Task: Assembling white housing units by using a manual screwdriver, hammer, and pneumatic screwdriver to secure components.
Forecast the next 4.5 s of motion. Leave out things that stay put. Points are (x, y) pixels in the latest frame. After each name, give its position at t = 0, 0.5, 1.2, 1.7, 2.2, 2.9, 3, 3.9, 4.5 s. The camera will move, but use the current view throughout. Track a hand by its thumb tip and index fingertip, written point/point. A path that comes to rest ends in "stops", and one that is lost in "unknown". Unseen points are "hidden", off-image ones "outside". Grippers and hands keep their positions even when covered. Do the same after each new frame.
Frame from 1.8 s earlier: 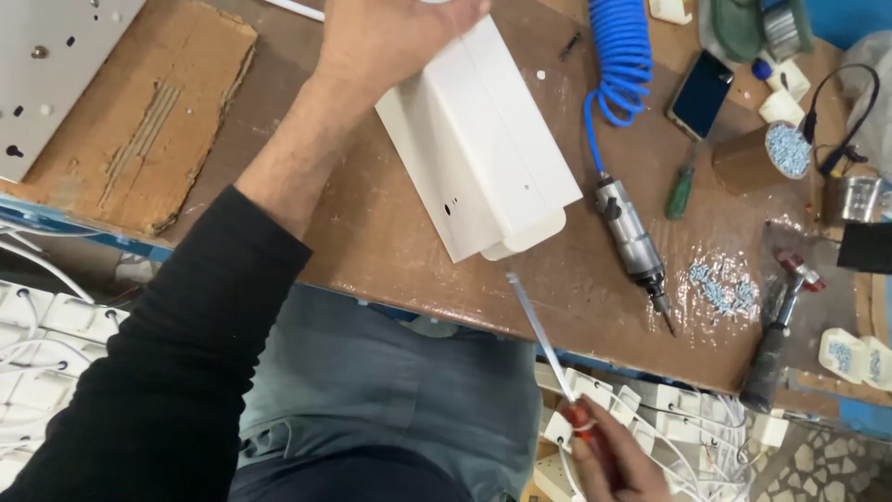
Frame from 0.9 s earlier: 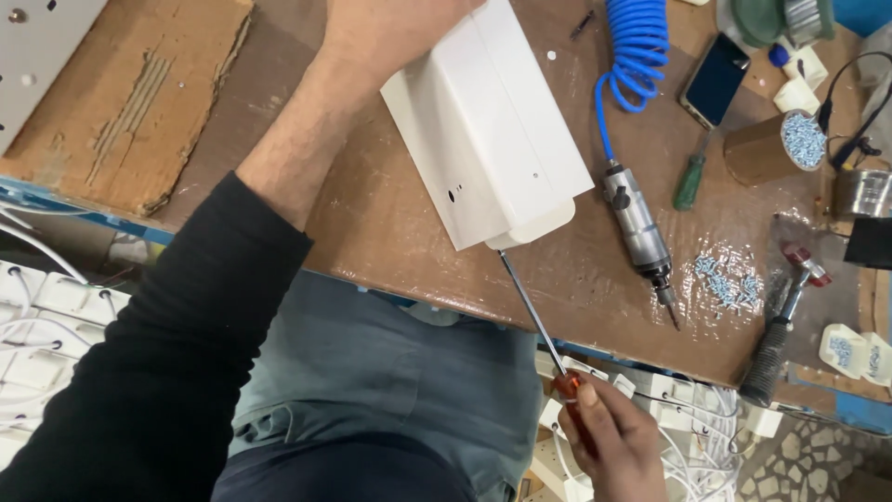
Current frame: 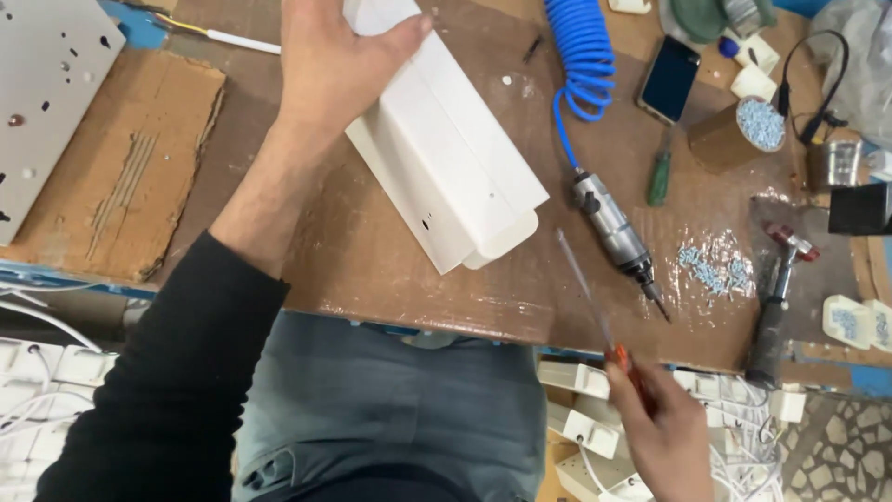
white housing unit with cable: (435, 139) (449, 138) (439, 131) (574, 254) outside outside outside hidden hidden
red-handled screwdriver: (608, 339) (598, 254) stops
left hand: (415, 30)/outside (425, 33)/(391, 2) (351, 5)/outside outside/(547, 23) (832, 466)/(792, 424) (491, 391)/(484, 385) (487, 392)/(481, 384) (501, 428)/(501, 408) (440, 434)/(430, 387)
right hand: (615, 376)/(620, 362) (529, 234)/(496, 273) (445, 299)/(529, 233) (494, 391)/(524, 345) outside outside outside outside (534, 332)/(546, 316)

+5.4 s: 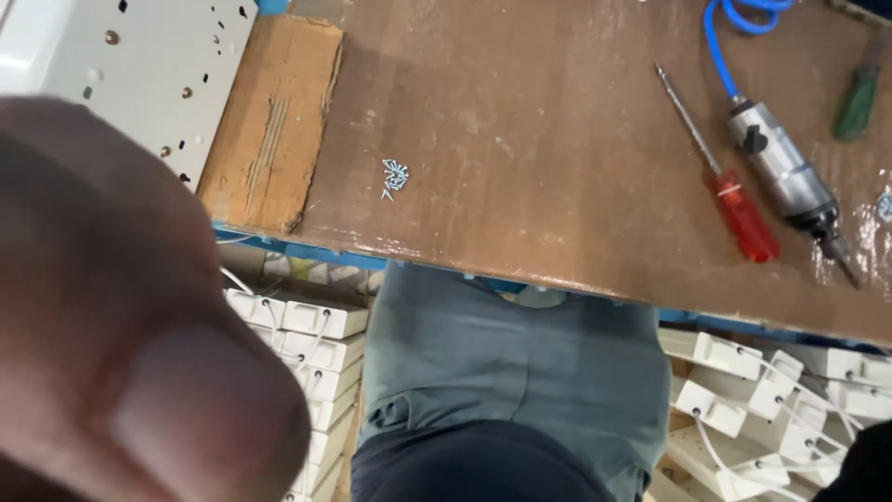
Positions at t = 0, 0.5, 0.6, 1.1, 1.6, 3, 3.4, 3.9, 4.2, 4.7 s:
white housing unit with cable: (153, 70) (153, 70) (53, 48) (166, 33) (273, 73) (459, 36) (468, 84) (458, 60) (613, 120) (619, 149)
left hand: (390, 285)/(327, 110) (188, 147)/(93, 83) (95, 111)/outside (209, 168)/(47, 57) (235, 230)/(205, 177) outside unknown

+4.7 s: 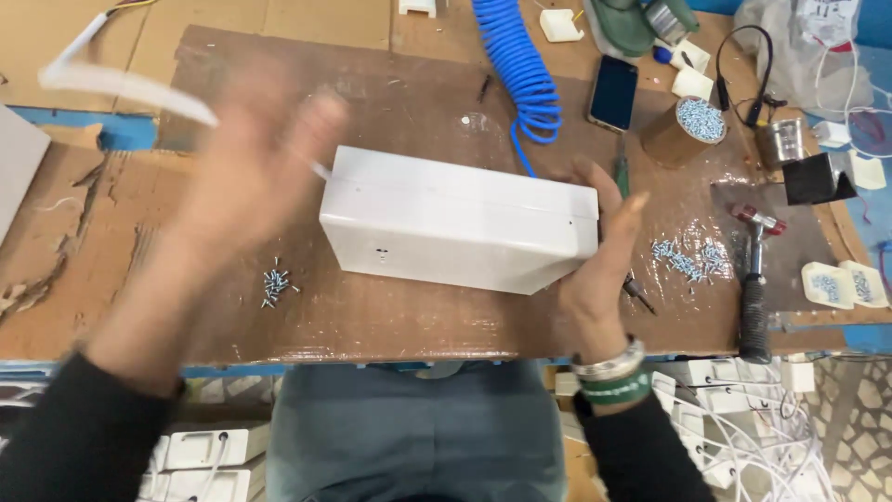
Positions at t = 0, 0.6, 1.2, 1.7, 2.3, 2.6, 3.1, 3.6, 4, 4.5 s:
white housing unit with cable: (460, 220) (463, 217) (473, 215) (434, 218) (453, 220) (450, 215) (447, 214) (459, 218) (455, 199) (468, 205)
red-headed hammer: (754, 279) (754, 279) (818, 255) (376, 226) (225, 280) (232, 272) (231, 268) (217, 256) (483, 279) (592, 365)
left hand: (337, 112)/(313, 69) (527, 211)/(457, 178) (502, 195)/(465, 180) (407, 305)/(415, 260) (241, 291)/(269, 305) (252, 267)/(273, 297) (252, 265)/(273, 301) (241, 263)/(271, 283) (458, 335)/(469, 273) (529, 255)/(508, 174)
right hand: (633, 193)/(570, 163) (667, 231)/(653, 212) (810, 289)/(788, 290) (419, 382)/(430, 297) (327, 235)/(397, 154) (330, 235)/(397, 155) (330, 230)/(390, 150) (345, 230)/(407, 150) (436, 343)/(457, 281) (571, 387)/(546, 381)

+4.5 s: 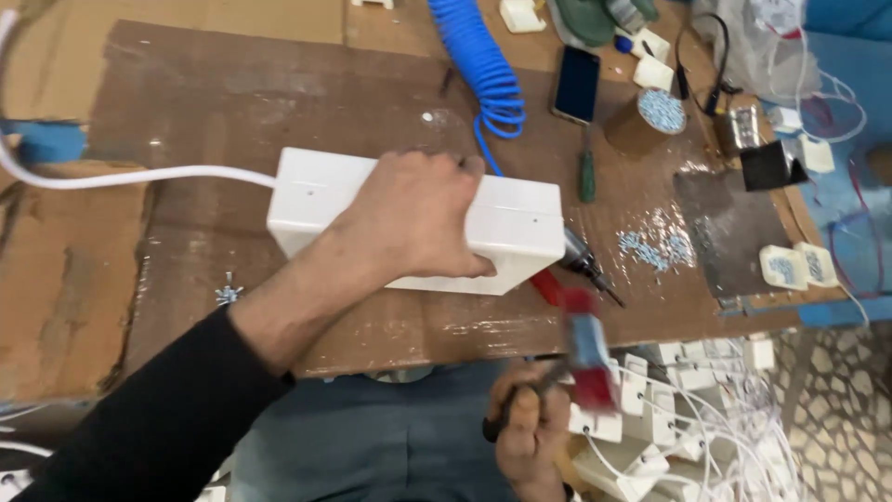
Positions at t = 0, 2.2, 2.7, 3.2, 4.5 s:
pneumatic screwdriver with blue hose: (576, 252) hidden (699, 221) (671, 297) (721, 239)
left hand: (483, 269)/(457, 186) (208, 309)/(200, 299) (224, 306)/(231, 300) (443, 362)/(453, 343) (516, 303)/(510, 254)

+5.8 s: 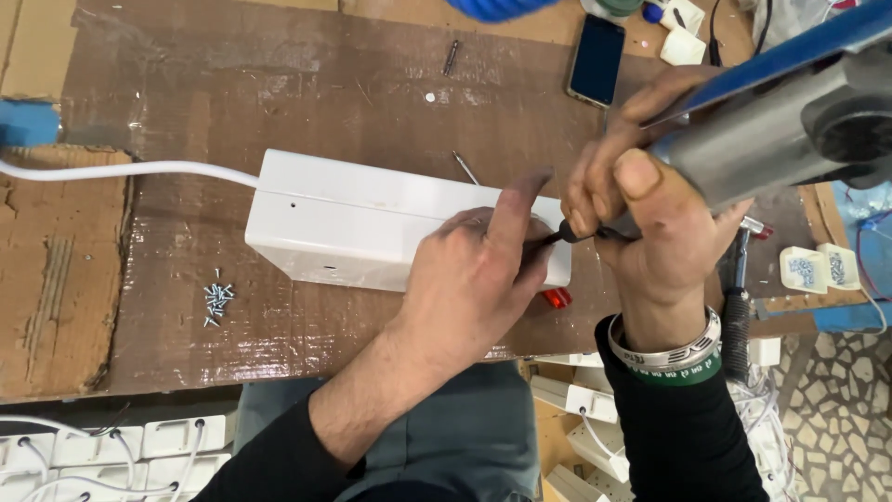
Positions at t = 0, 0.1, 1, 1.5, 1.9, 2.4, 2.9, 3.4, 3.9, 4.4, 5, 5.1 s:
red-handled screwdriver: (553, 294) (553, 294) (553, 294) (553, 294) (553, 294) (553, 294) (553, 294) (553, 294) (553, 294) (553, 294) (840, 211) (836, 231)
pneumatic screwdriver with blue hose: (739, 151) (735, 150) (696, 163) (712, 169) (726, 162) (691, 168) (713, 165) (714, 161) (684, 94) (521, 159) (528, 189) (528, 189)
left hand: (545, 251)/(536, 167) (543, 253)/(534, 163) (544, 255)/(525, 166) (542, 253)/(529, 168) (543, 254)/(529, 166) (540, 255)/(528, 180) (539, 255)/(529, 180) (512, 261)/(532, 173) (522, 263)/(536, 205) (518, 256)/(541, 207) (511, 255)/(529, 184) (513, 253)/(530, 182)
right hand: (632, 167)/(646, 120) (628, 166)/(640, 122) (572, 198)/(573, 148) (575, 204)/(588, 157) (588, 188)/(588, 146) (559, 188)/(567, 144) (577, 189)/(586, 140) (581, 174)/(590, 130) (605, 107)/(625, 120) (521, 183)/(528, 149) outside outside

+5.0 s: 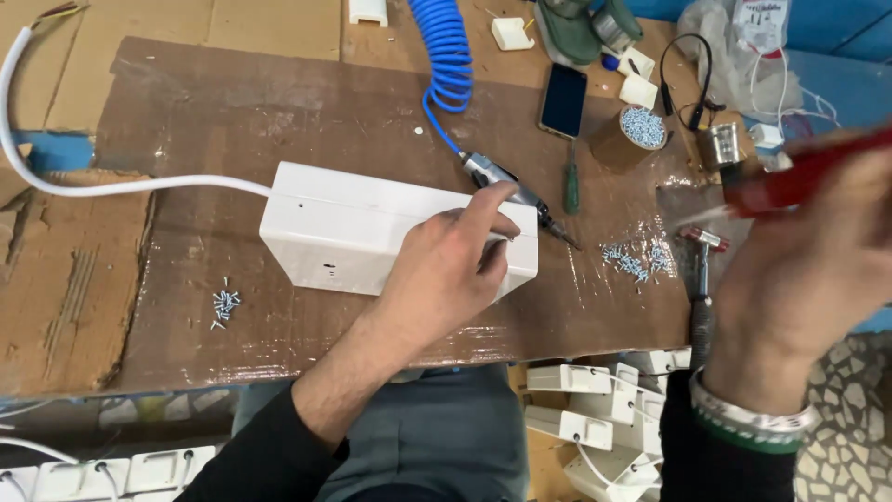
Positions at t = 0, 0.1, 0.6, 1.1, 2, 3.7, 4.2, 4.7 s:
red-handled screwdriver: (760, 195) (753, 209) (609, 136) (582, 148) (597, 140) (677, 231) (546, 286) (569, 277)
small silver screw: hidden hidden hidden hidden hidden hidden (545, 229) (547, 370)
left hand: (498, 251)/(510, 187) (500, 249)/(511, 185) (499, 245)/(510, 186) (507, 239)/(517, 195) (548, 226)/(530, 216) (506, 235)/(514, 209) (554, 239)/(543, 222) (543, 362)/(539, 356)
right hand: (865, 171)/(834, 165) outside/(857, 127) (803, 37)/(652, 104) outside/(638, 100) outside/(683, 72) (725, 217)/(735, 224) (550, 310)/(572, 296) (544, 382)/(556, 361)

